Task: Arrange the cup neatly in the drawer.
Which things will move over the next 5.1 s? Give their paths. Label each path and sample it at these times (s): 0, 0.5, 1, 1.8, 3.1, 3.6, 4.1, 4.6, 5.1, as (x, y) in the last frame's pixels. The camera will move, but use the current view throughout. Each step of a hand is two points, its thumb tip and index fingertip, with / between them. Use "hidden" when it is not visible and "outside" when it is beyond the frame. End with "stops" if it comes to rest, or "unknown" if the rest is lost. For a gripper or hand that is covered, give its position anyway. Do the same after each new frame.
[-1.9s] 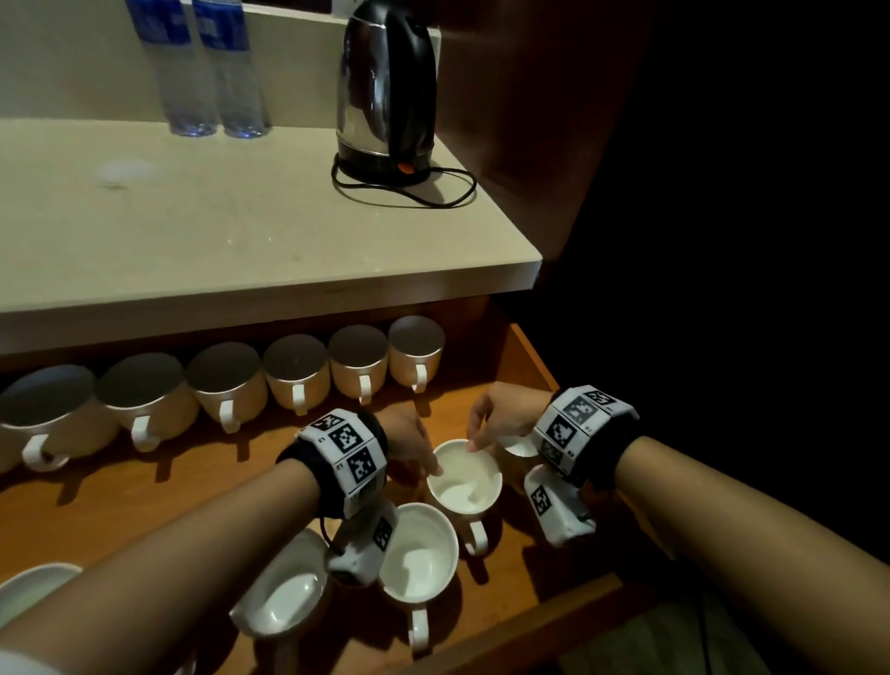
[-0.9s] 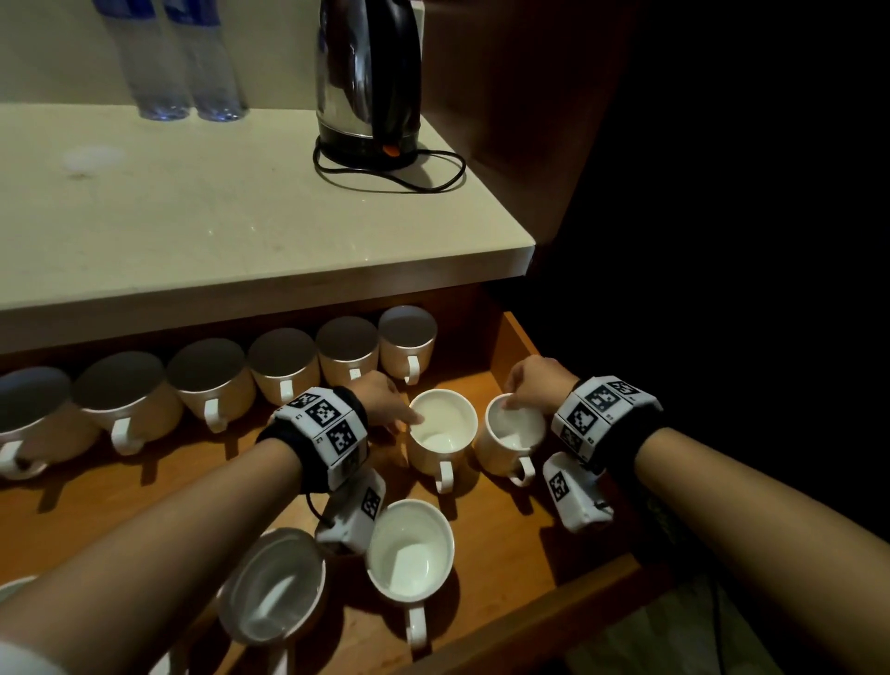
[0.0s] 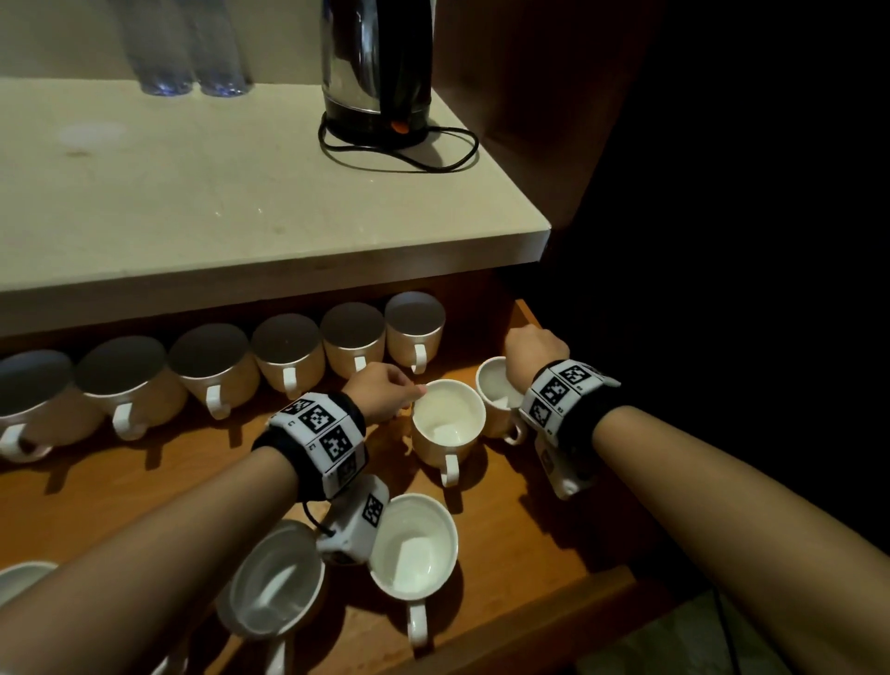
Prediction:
small white cup: (499, 394) (491, 376) (488, 369) (470, 324) (466, 314) stops
white cup: (448, 422) (447, 421) (448, 421) (448, 421) (482, 393) (495, 376) (502, 370) (503, 362) (503, 362)
left hand: (426, 382)/(419, 392) (431, 373)/(428, 381) (429, 376)/(428, 384) (411, 375)/(406, 385) (455, 405)/(460, 396) (462, 398)/(468, 381) (484, 400)/(479, 378) (385, 397)/(395, 387) (339, 410)/(349, 407)
right hand: (519, 356)/(518, 350) (507, 368)/(526, 370) (490, 392)/(504, 401) (483, 336)/(491, 338) (509, 370)/(511, 372) (508, 373)/(513, 373) (517, 365)/(521, 363) (422, 459)/(433, 448) (418, 510)/(410, 486)

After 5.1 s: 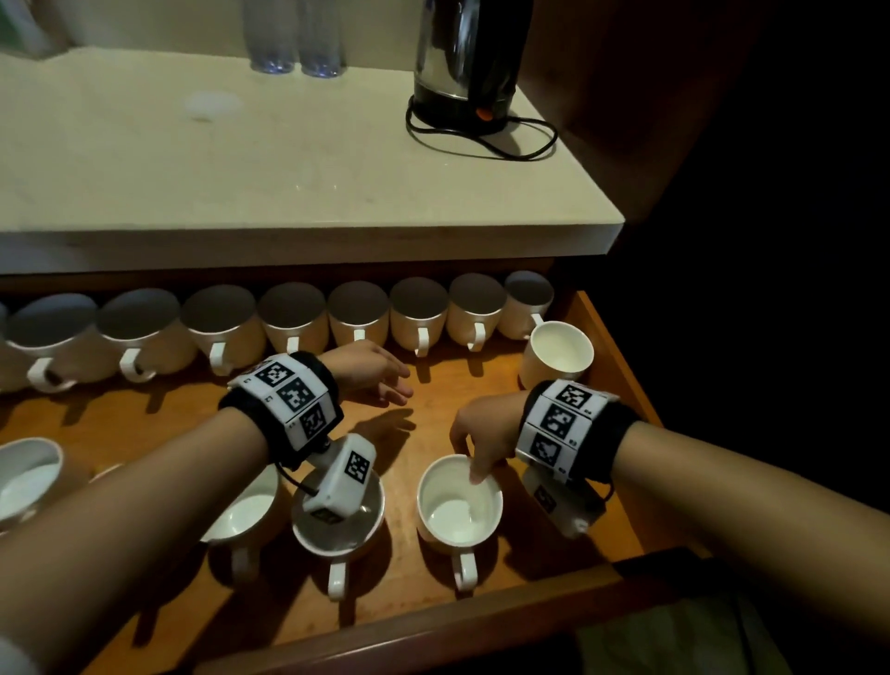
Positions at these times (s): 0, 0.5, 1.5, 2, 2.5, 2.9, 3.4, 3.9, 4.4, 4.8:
white cup: (459, 507) (469, 440) (497, 381) (509, 367) (503, 379) (476, 362) stops
white cup: (338, 520) (338, 520) (338, 520) (338, 520) (338, 520) (342, 510) (358, 462) (382, 405) (429, 385) (437, 371)
left hand: (404, 371)/(412, 371) (427, 381)/(434, 387) (458, 388)/(464, 385) (478, 380)/(489, 380) (429, 353)/(439, 346) (295, 355)/(304, 359) (304, 377)/(313, 384) (350, 387)/(354, 379) (405, 386)/(402, 377) (414, 370)/(410, 364)
right hand: (468, 472)/(459, 452) (478, 407)/(468, 395) (517, 380)/(540, 392) (532, 358)/(535, 353) (465, 347)/(478, 357) (339, 469)/(372, 459) (368, 423)/(378, 420) (400, 372)/(425, 368) (446, 356)/(457, 350) (453, 337)/(463, 333)

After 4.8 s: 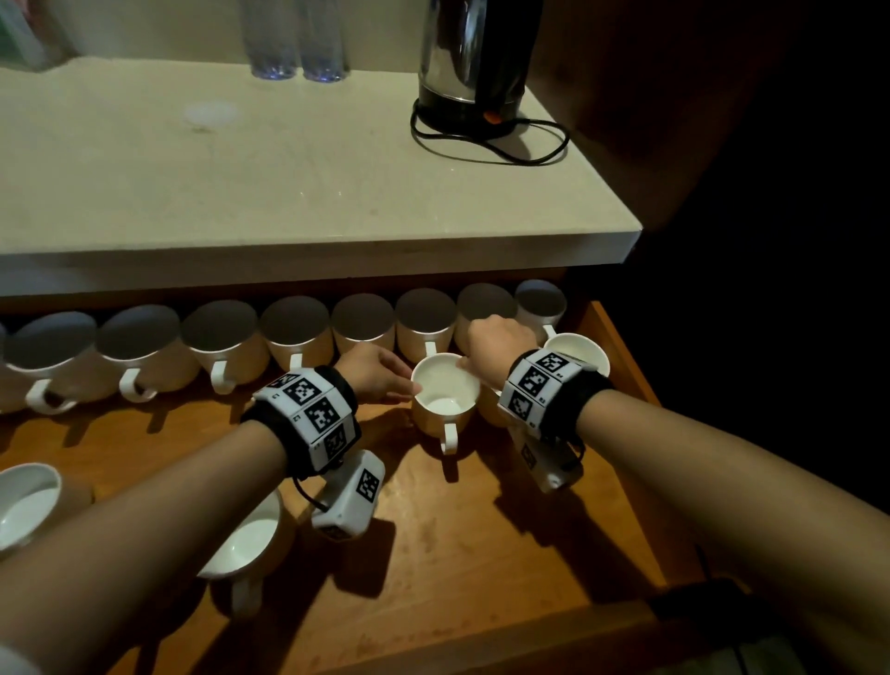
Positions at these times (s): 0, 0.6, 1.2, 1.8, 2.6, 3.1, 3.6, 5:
white cup: (445, 394) (422, 382) stops
white cup: (248, 540) (248, 540) (261, 515) (314, 444) (370, 402) (317, 407) stops
white cup: (143, 566) (143, 566) (143, 566) (143, 566) (143, 566) (143, 566) (134, 551) (272, 427)
left hand: (421, 388)/(417, 381) (364, 372)/(359, 375) (206, 419)/(204, 427) (274, 408)/(278, 425) (346, 403)/(351, 398) (233, 387)/(241, 392) (64, 475)/(80, 463) (260, 381)/(273, 381)
right hand: (461, 352)/(472, 347) (385, 377)/(421, 377) (237, 477)/(272, 471) (321, 404)/(345, 410) (372, 356)/(390, 348) (243, 412)/(277, 412) (135, 507)/(187, 493) (304, 378)/(310, 371)

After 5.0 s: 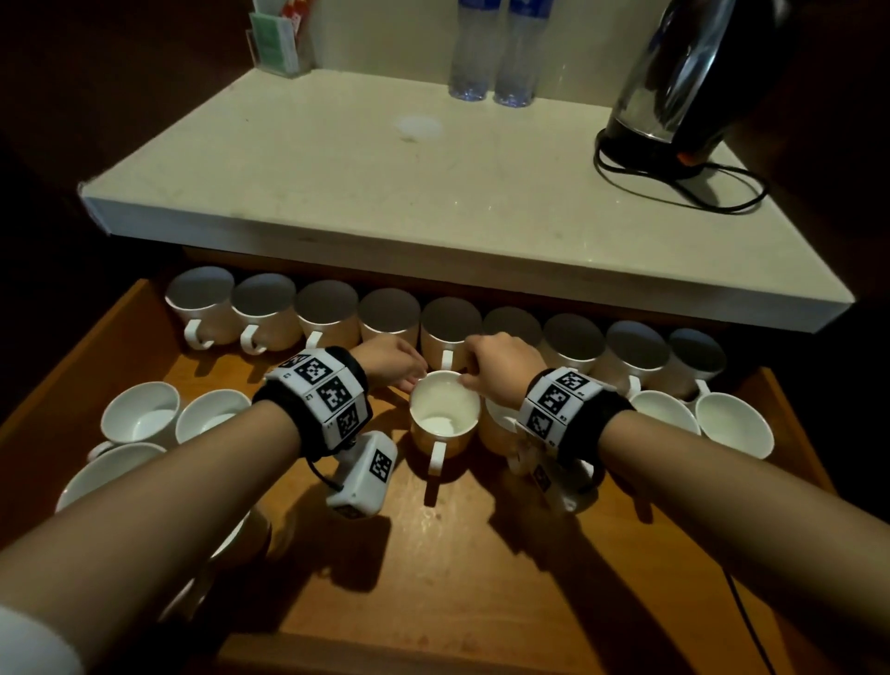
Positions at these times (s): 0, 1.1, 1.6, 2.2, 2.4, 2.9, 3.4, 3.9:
white cup: (445, 413) (389, 403) stops
white cup: (211, 538) (211, 538) (191, 527) (316, 418) (347, 396) (331, 391) (232, 411) (232, 411)
left hand: (423, 368)/(430, 371) (233, 379)/(243, 381) (180, 405)/(197, 398) (304, 401)/(316, 397) (330, 395)/(346, 386) (332, 390)/(348, 381) (265, 369)/(271, 365) (133, 394)/(143, 394)
right hand: (457, 375)/(465, 369) (251, 434)/(284, 422) (231, 466)/(241, 461) (358, 381)/(365, 382) (382, 361)/(392, 365) (385, 357)/(394, 361) (314, 367)/(335, 362) (180, 447)/(213, 434)

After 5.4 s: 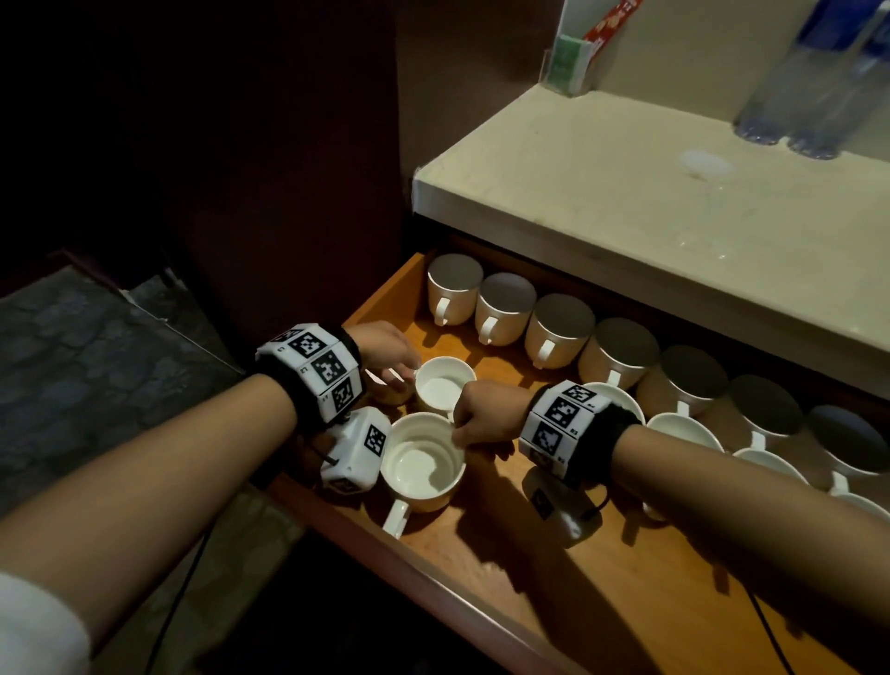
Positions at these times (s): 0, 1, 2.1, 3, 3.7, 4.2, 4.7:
wide white cup: (423, 461) (510, 461) (524, 427) (524, 398) (526, 397) (523, 385) (523, 385)
left hand: (417, 364)/(421, 367) (461, 390)/(452, 397) (507, 409)/(494, 397) (518, 365)/(511, 366) (496, 338)/(479, 347) (413, 348)/(409, 353) (416, 358)/(411, 356)
right hand: (454, 432)/(471, 441) (532, 429)/(549, 424) (543, 386)/(551, 373) (556, 365)/(558, 368) (552, 386)/(557, 386) (469, 377)/(486, 371) (428, 391)/(452, 377)

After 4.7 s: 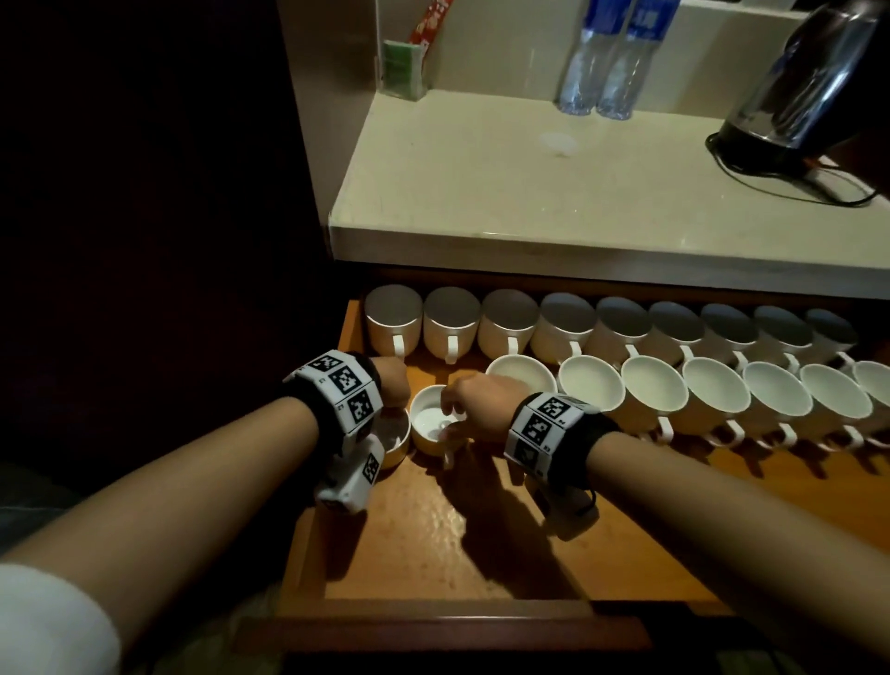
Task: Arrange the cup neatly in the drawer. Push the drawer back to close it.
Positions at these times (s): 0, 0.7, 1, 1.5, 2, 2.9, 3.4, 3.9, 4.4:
short white cup: (437, 419) (441, 398) (442, 395) (454, 401) (454, 401) (454, 401) (454, 401) hidden hidden
short white cup: (391, 433) (398, 400) (398, 397) (401, 396) (401, 396) (401, 396) (401, 396) hidden hidden
wooden drawer: (633, 466) (633, 466) (633, 466) (633, 466) (633, 466) (633, 466) (615, 371) (597, 338) (593, 314)
left hand: (400, 407)/(389, 408) (406, 384)/(399, 386) (406, 380)/(401, 383) (419, 351)/(427, 357) (537, 413)/(523, 397) (577, 577)/(589, 551) (552, 433)/(525, 312) (541, 352)/(516, 240) (529, 314)/(527, 226)
right hand: (436, 436)/(444, 410) (444, 411)/(454, 397) (451, 410)/(454, 400) (483, 387)/(489, 381) (583, 515)/(579, 491) (622, 576)/(611, 547) (578, 421)/(613, 291) (557, 336)/(603, 224) (566, 301)/(591, 225)

